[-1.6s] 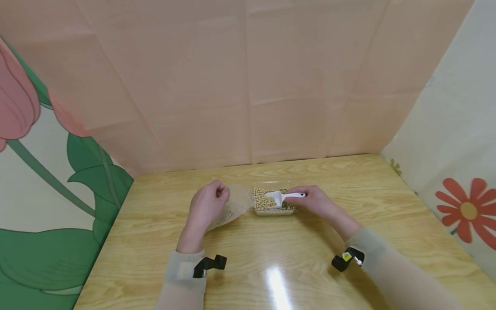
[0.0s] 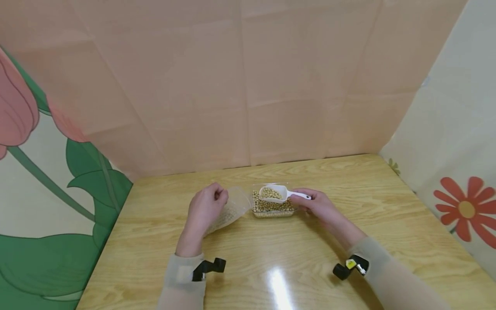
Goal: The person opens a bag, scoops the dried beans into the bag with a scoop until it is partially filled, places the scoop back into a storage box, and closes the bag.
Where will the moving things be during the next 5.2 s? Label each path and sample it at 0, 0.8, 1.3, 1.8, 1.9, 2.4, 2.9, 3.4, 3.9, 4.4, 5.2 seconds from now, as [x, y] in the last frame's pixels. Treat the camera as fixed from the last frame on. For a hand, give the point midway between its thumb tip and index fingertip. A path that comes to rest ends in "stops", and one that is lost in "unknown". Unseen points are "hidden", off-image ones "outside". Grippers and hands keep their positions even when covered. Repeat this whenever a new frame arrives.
white plastic scoop: [279, 194] [277, 189] [266, 191] [258, 196] [256, 196] [251, 195] [248, 193] [254, 193] [278, 187] [293, 186] [293, 189]
right hand: [300, 195] [300, 191] [289, 192] [279, 195] [277, 195] [269, 195] [263, 193] [270, 192] [297, 187] [310, 185] [308, 188]

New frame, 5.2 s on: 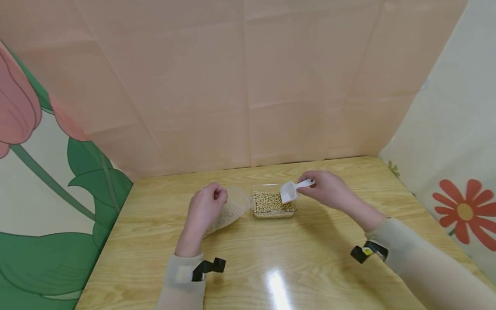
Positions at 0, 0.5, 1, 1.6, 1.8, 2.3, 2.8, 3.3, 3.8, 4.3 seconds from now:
white plastic scoop: [293, 189] [288, 195] [284, 197] [277, 199] [277, 200] [275, 200] [273, 199] [276, 197] [279, 192] [271, 192]
right hand: [308, 189] [302, 192] [298, 195] [293, 199] [292, 199] [290, 200] [290, 199] [295, 199] [300, 195] [293, 194]

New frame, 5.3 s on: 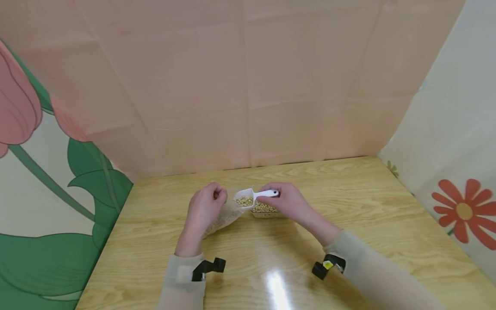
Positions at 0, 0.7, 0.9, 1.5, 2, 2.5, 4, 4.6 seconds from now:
white plastic scoop: [250, 197] [251, 196] [259, 194] [287, 187] [296, 187] [295, 186] [282, 194] [272, 196]
right hand: [267, 198] [267, 196] [276, 194] [305, 187] [312, 186] [309, 185] [296, 192] [288, 196]

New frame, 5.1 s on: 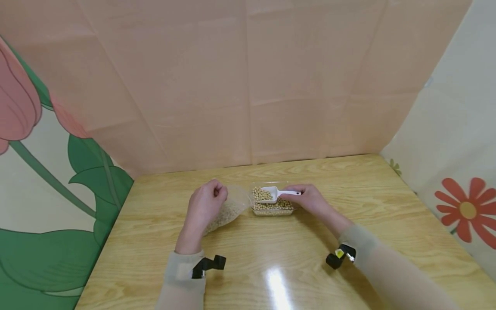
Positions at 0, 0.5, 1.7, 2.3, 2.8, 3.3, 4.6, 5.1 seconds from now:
white plastic scoop: hidden [274, 194] [272, 190] [256, 194] [251, 193] [247, 194] [269, 182] [288, 185]

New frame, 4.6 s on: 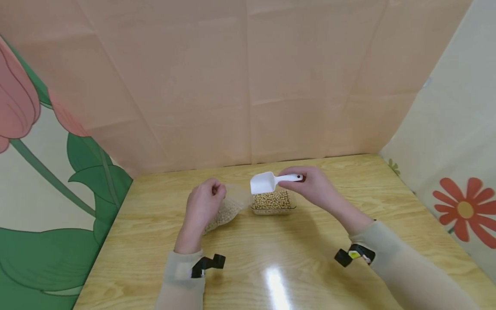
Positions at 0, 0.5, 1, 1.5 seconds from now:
white plastic scoop: [269, 182] [288, 185] [293, 187] [291, 191]
right hand: [289, 181] [305, 184] stops

